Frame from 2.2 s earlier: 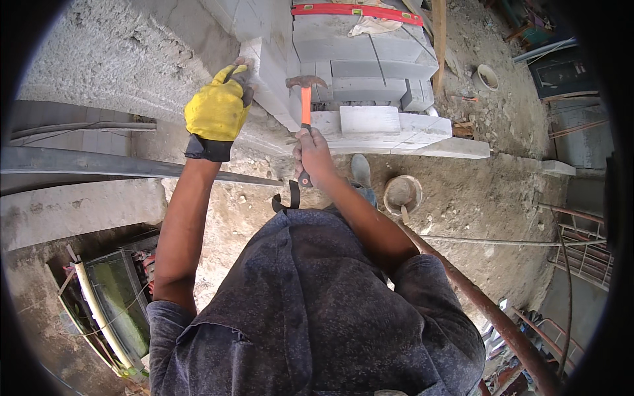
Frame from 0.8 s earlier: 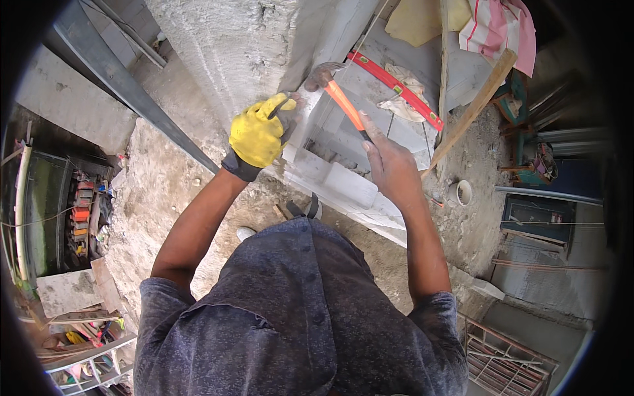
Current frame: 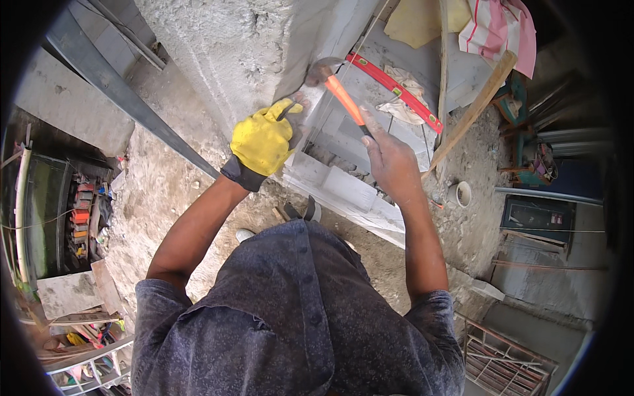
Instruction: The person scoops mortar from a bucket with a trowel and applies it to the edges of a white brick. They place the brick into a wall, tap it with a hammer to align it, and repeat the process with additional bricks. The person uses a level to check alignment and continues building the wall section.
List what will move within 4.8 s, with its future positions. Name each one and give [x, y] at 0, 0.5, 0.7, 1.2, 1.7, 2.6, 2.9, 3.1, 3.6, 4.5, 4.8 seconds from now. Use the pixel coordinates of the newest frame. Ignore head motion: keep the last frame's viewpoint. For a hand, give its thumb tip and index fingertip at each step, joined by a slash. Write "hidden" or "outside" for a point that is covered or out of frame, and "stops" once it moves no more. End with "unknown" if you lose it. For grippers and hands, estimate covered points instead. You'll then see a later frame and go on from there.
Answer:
orange-handled claw hammer: [354, 112] [364, 115] [356, 160] [325, 164] [319, 164] [342, 172] [325, 166] [328, 166] [351, 154] [350, 125] [347, 125]
left hand: [296, 131]/[289, 128] [296, 129]/[294, 118] [291, 127]/[299, 112] [285, 123]/[298, 109] [290, 123]/[303, 111] [278, 155]/[275, 149] [265, 142]/[281, 148] [262, 140]/[281, 144] [272, 136]/[276, 144] [275, 135]/[289, 109] [276, 133]/[289, 109]
right hand: [369, 142]/[368, 108] [368, 146]/[371, 122] [347, 172]/[342, 172] [318, 176]/[312, 179] [309, 176]/[303, 179] [335, 183]/[329, 186] [318, 178]/[313, 184] [323, 178]/[317, 183] [345, 165]/[339, 172] [356, 143]/[344, 137] [356, 144]/[344, 138]

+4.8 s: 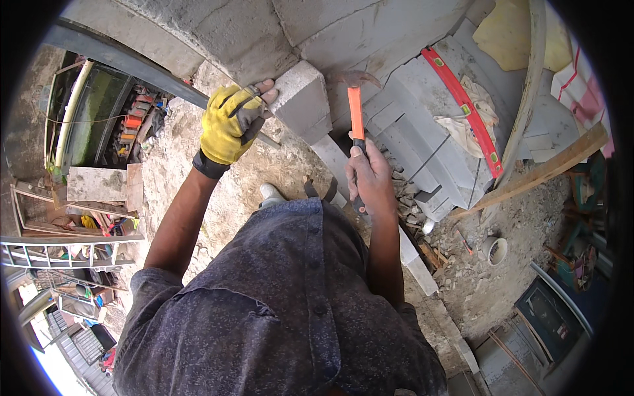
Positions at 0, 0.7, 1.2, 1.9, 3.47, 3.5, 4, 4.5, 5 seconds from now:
orange-handled claw hammer: [357, 125] [357, 123] [364, 118] [340, 124] [340, 149] [342, 152] [338, 154] [337, 160] [359, 197]
left hand: [260, 113]/[274, 93] [261, 111]/[276, 93] [260, 110]/[276, 93] [263, 111]/[274, 96] [263, 114]/[280, 91] [263, 114]/[280, 92] [266, 113]/[281, 89] [272, 111]/[286, 95] [218, 121]/[220, 112]
right hand: [356, 150]/[350, 138] [359, 151]/[351, 140] [361, 147]/[354, 136] [346, 154]/[360, 123] [340, 180]/[345, 164] [342, 181]/[347, 164] [337, 179]/[341, 163] [328, 178]/[325, 170] [330, 205]/[334, 204]

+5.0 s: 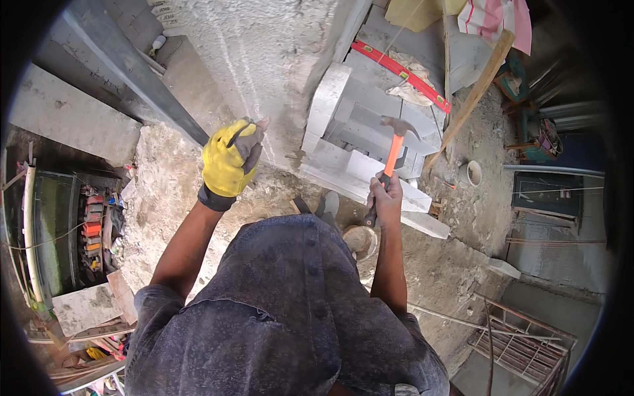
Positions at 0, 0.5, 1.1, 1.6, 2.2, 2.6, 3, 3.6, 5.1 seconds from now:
orange-handled claw hammer: [391, 163] [317, 240] [350, 246] [372, 250] [384, 284] [372, 267] [358, 257] [363, 219] [376, 80]
small white brick: [365, 167] [365, 167] [365, 167] [367, 176] [366, 178] [340, 195] [327, 192] [258, 182] [267, 231]
left hand: [256, 141]/[265, 127] [263, 216]/[264, 213] [280, 190]/[278, 196] [362, 198]/[363, 177] [374, 186]/[384, 169] [340, 179]/[339, 187] [325, 164]/[341, 192] [244, 175]/[265, 170] [271, 236]/[259, 220]
right hand: [372, 182]/[374, 180] [311, 249]/[308, 255] [324, 228]/[319, 238] [371, 266]/[371, 267] [380, 302]/[384, 307] [369, 277]/[371, 284] [345, 269]/[342, 272] [346, 238]/[349, 233] [407, 100]/[410, 97]

